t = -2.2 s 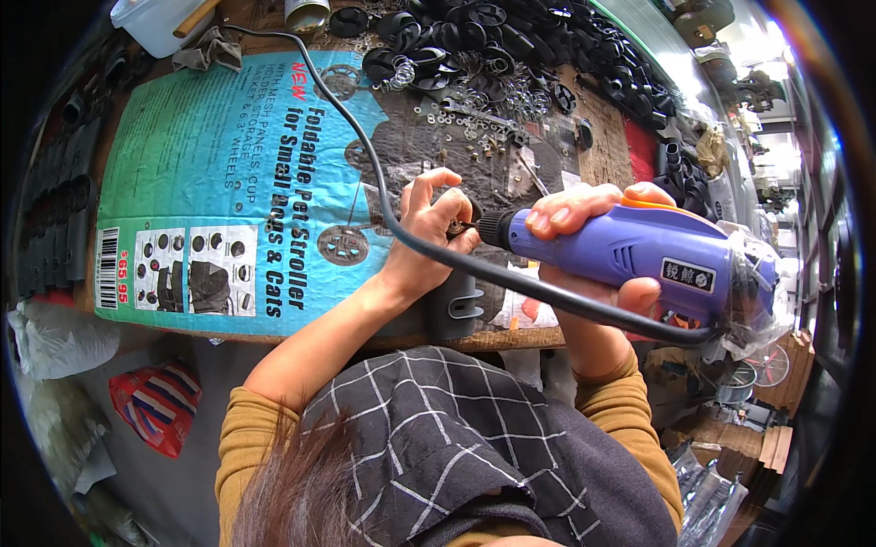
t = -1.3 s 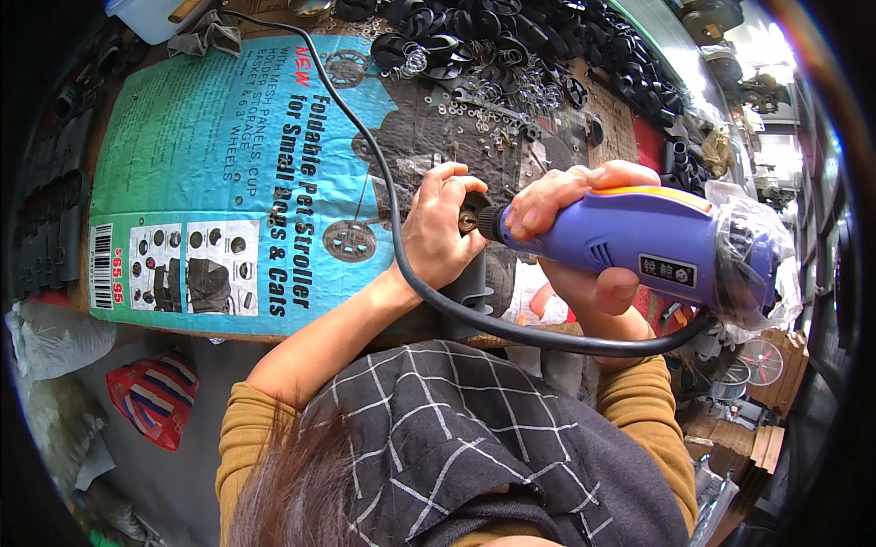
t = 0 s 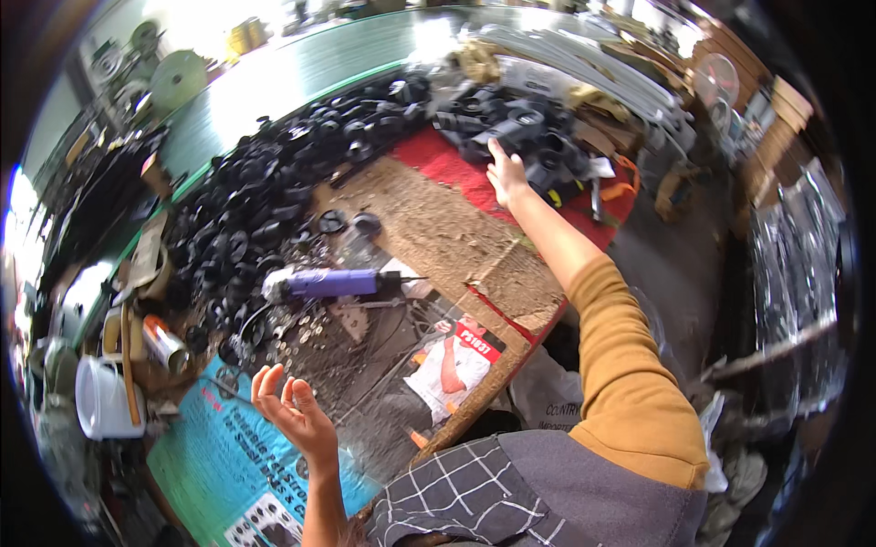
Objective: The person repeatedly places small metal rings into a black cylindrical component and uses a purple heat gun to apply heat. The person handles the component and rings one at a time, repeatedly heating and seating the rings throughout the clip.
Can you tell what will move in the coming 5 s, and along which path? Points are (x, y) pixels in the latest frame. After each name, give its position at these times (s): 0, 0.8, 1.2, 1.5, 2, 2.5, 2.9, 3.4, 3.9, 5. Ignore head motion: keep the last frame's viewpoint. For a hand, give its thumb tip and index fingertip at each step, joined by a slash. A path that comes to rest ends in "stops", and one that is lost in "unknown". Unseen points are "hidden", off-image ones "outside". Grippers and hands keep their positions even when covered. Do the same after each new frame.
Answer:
dark grey plastic joint housing: hidden (196, 543) (222, 520) (258, 498) (360, 407) (363, 410) stops
dark grey plastic joint housing: hidden outside (200, 527) (220, 522) stops
small metal coil spring: hidden hidden hidden hidden (326, 225) (327, 287) (307, 338) (297, 341) (323, 362) (361, 393)
left hand: (297, 381)/(276, 365) outside (244, 539)/(214, 532) (287, 522)/(252, 503) (364, 410)/(334, 400) (327, 296)/(315, 282) (315, 342)/(296, 330) (279, 344)/(302, 350) (333, 373)/(308, 358) (385, 418)/(335, 388)
right hand: (478, 144)/(500, 154) (328, 305)/(318, 292) (325, 324)/(311, 311) (359, 277)/(358, 269) (327, 231)/(335, 226) (328, 284)/(335, 283) (308, 331)/(311, 333) (308, 338)/(290, 329) (332, 359)/(313, 352) (308, 189)/(304, 176)

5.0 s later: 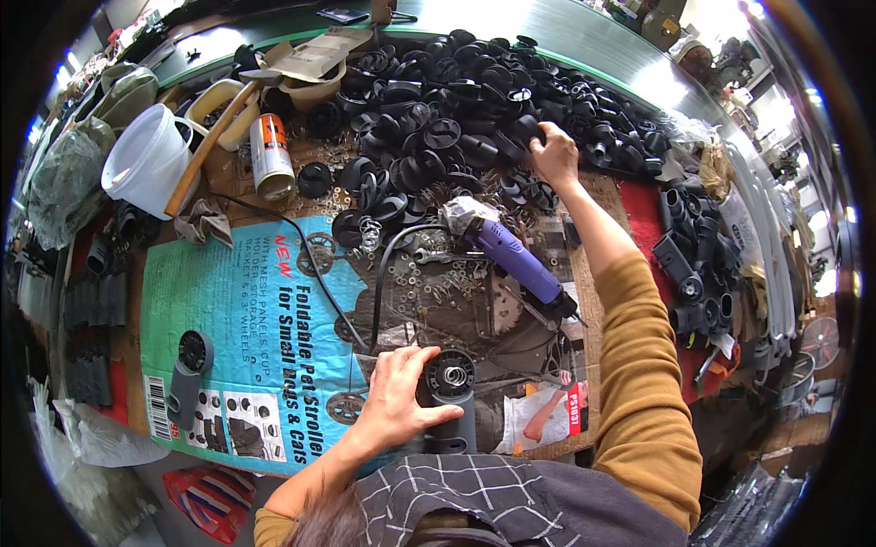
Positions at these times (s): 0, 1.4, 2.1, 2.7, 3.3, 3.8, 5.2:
purple electric screwdriver: (517, 261) (517, 261) (517, 261) (517, 261) (517, 261) (517, 261) (500, 242)
dark grey plastic joint housing: (449, 402) (452, 416) (466, 433) (439, 417) (429, 417) (426, 424) (431, 427)
black round plastic cap: (527, 131) (452, 361) (495, 395) (441, 394) hidden hidden hidden
left hand: (456, 413)/(429, 348) (447, 383)/(431, 343) (487, 388)/(484, 360) (445, 414)/(423, 358) (453, 393)/(418, 344) (449, 391)/(421, 345) (448, 384)/(439, 376)
right hand: (533, 141)/(537, 126) (471, 379)/(455, 351) (483, 422)/(471, 364) (461, 398)/(459, 373) (409, 303)/(412, 298) (433, 380)/(438, 375) (515, 263)/(526, 219)

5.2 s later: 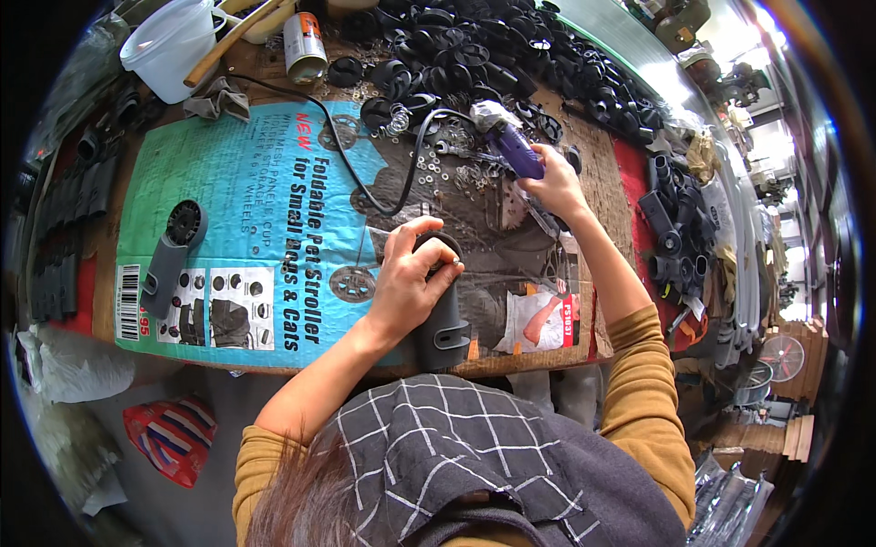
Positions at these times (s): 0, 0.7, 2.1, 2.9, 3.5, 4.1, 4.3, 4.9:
purple electric screwdriver: (515, 150) (621, 243) (565, 270) (552, 243) (469, 108) (477, 140) stops
dark grey plastic joint housing: (442, 308) (441, 310) (443, 309) (444, 306) (438, 300) (622, 203) (679, 216) hidden
dark grey plastic joint housing: (171, 256) (171, 256) (171, 256) (171, 256) (171, 256) (171, 256) (210, 260) (448, 284)
left hand: (457, 270)/(450, 261) (455, 269)/(452, 260) (450, 272)/(444, 254) (452, 270)/(443, 227) (449, 259)/(438, 226) (410, 163)/(386, 116) (230, 182)/(206, 146) (448, 300)/(414, 203)
right hand: (520, 177)/(534, 142) (662, 258)/(624, 185) (541, 318)/(542, 183) (510, 296)/(485, 185) (459, 136)/(497, 114) (618, 200)/(612, 202) (681, 209)/(675, 213) (505, 116)/(515, 121)

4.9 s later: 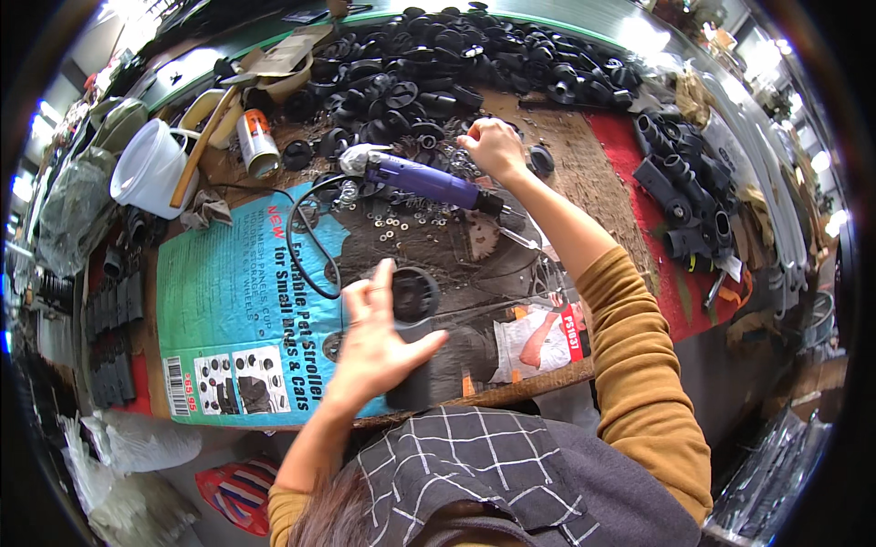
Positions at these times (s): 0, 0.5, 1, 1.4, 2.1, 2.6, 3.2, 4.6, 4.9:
dark grey plastic joint housing: (411, 335) (429, 346) (429, 346) (429, 346) (426, 347) (428, 341) (413, 323) (435, 349) (443, 351)
black round plastic cap: hidden hidden hidden hidden hidden hidden (469, 89) (446, 298) (453, 304)
small metal coil spring: (461, 141) (464, 189) (433, 214) (422, 239) (434, 301) (436, 299) (439, 304) hidden hidden
left hand: (430, 344)/(375, 263) (469, 254)/(425, 205) (427, 235)/(424, 212) (415, 248)/(412, 232) (436, 329)/(405, 279) (441, 342)/(412, 285) (441, 333)/(416, 279) (440, 320)/(427, 294) (454, 295)/(432, 298)
right hand: (459, 140)/(473, 140) (476, 171)/(478, 178) (446, 213)/(438, 205) (424, 227)/(417, 216) (459, 297)/(439, 282) (456, 296)/(431, 269) (481, 92)/(483, 85) (460, 315)/(445, 285) (461, 314)/(452, 284)

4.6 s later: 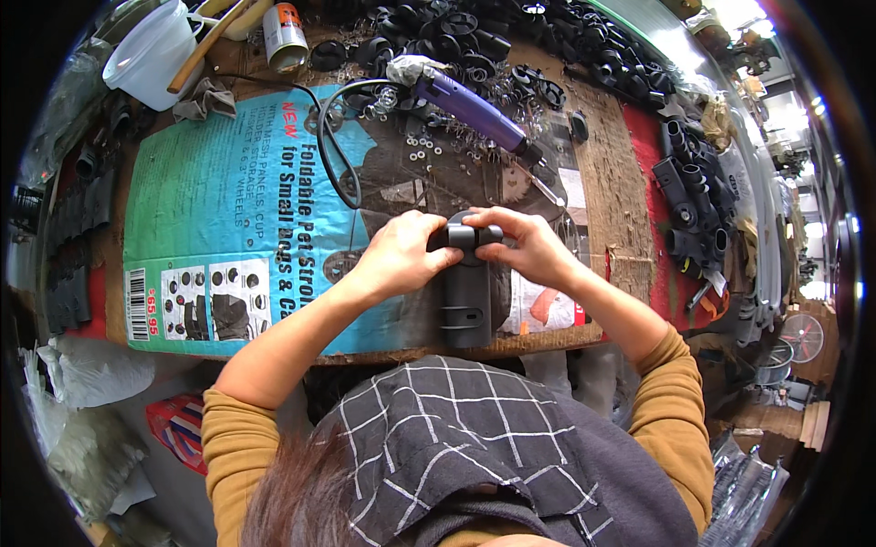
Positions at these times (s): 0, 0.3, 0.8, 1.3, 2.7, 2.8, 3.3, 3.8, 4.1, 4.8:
purple electric screwdriver: (472, 111) (472, 111) (472, 111) (472, 111) (472, 111) (472, 111) (472, 111) (468, 102) (471, 83) (625, 205)
dark grey plastic joint housing: (465, 284) (466, 285) (489, 280) (446, 247) (441, 284) (443, 282) (451, 277) (449, 283) stops
black round plastic cap: (467, 235) (471, 243) (487, 275) hidden hidden hidden hidden hidden hidden hidden
left hand: (457, 257)/(443, 227) (477, 234)/(445, 233) (511, 297)/(467, 247) (457, 253)/(423, 195) (465, 257)/(428, 205) (467, 255)/(431, 205) (472, 251)/(440, 201) (464, 246)/(451, 242) stops
right hand: (479, 256)/(469, 221) (478, 255)/(474, 222) (485, 318)/(479, 256) (454, 245)/(459, 224) (492, 170)/(490, 163) (499, 156)/(498, 149) (490, 136)/(496, 135) (487, 135)/(493, 110) (496, 115)/(488, 65) (686, 220)/(610, 133)

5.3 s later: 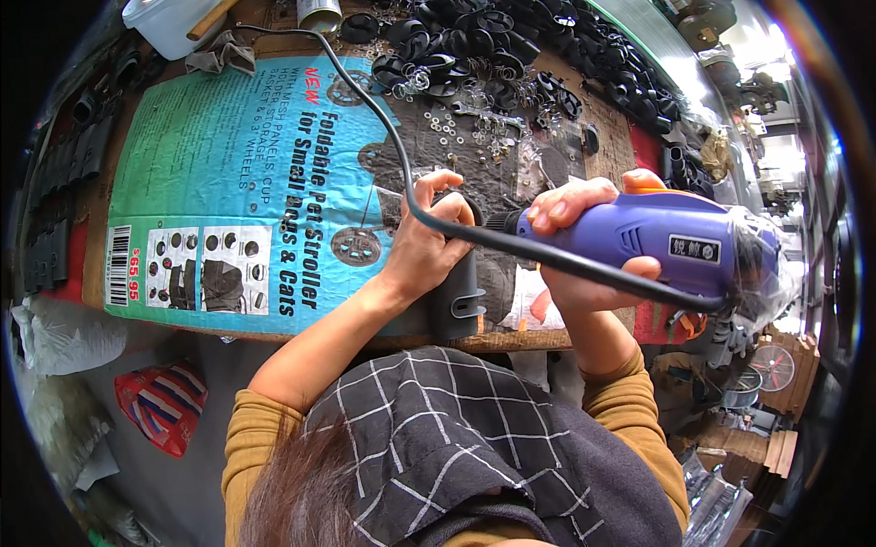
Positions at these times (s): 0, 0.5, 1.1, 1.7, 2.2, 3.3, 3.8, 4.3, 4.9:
purple electric screwdriver: (641, 246) (623, 241) (605, 205) (430, 68) (481, 79) stops
dark grey plastic joint housing: (456, 278) (457, 275) (456, 275) (449, 277) (612, 161) hidden hidden hidden hidden
dark grey plastic joint housing: hidden hidden hidden hidden hidden (112, 133) (190, 199) (455, 234) (483, 259)
dark grey plastic joint housing: hidden hidden hidden hidden hidden (90, 136) (158, 172) (165, 183) (165, 183)
small metal coil spring: hidden hidden hidden hidden hidden hidden hidden (562, 127) (507, 214)
left hand: (479, 239)/(465, 224) (470, 238)/(463, 219) (467, 233)/(466, 193) (454, 219)/(452, 195) (567, 166)/(547, 112) (120, 141)/(98, 138) (197, 231)/(161, 206) (458, 264)/(427, 202) (493, 269)/(459, 196)
right hand: (673, 273)/(622, 156) (608, 276)/(578, 150) (600, 246)/(543, 138) (442, 95)/(467, 59) (619, 172)/(608, 166) (441, 150)/(432, 105) (486, 189)/(486, 151) (559, 127)/(565, 136) (522, 220)/(522, 205)

